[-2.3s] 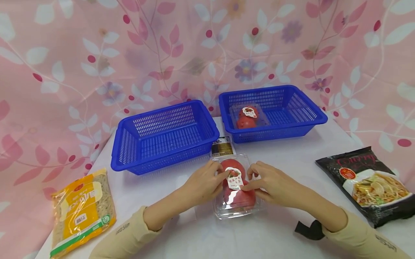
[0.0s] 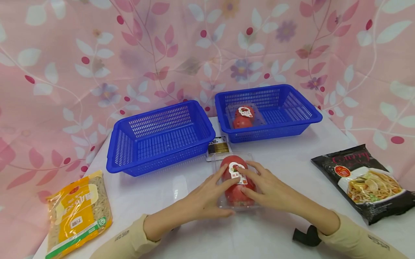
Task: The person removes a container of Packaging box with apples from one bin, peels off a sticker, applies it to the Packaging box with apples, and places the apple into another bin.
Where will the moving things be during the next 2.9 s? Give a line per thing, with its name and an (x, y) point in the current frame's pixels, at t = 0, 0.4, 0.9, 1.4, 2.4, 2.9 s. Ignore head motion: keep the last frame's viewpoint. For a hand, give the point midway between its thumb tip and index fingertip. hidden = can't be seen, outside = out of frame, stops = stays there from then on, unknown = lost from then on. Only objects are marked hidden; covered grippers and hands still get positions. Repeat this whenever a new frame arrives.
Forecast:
clear plastic box of red apples: (237, 182) (242, 175) (252, 162) (263, 145) (277, 113) (280, 105)
left hand: (236, 197) (240, 190) (251, 178) (263, 159) (278, 118) (282, 107)
right hand: (238, 180) (243, 174) (254, 160) (266, 144) (282, 108) (284, 98)

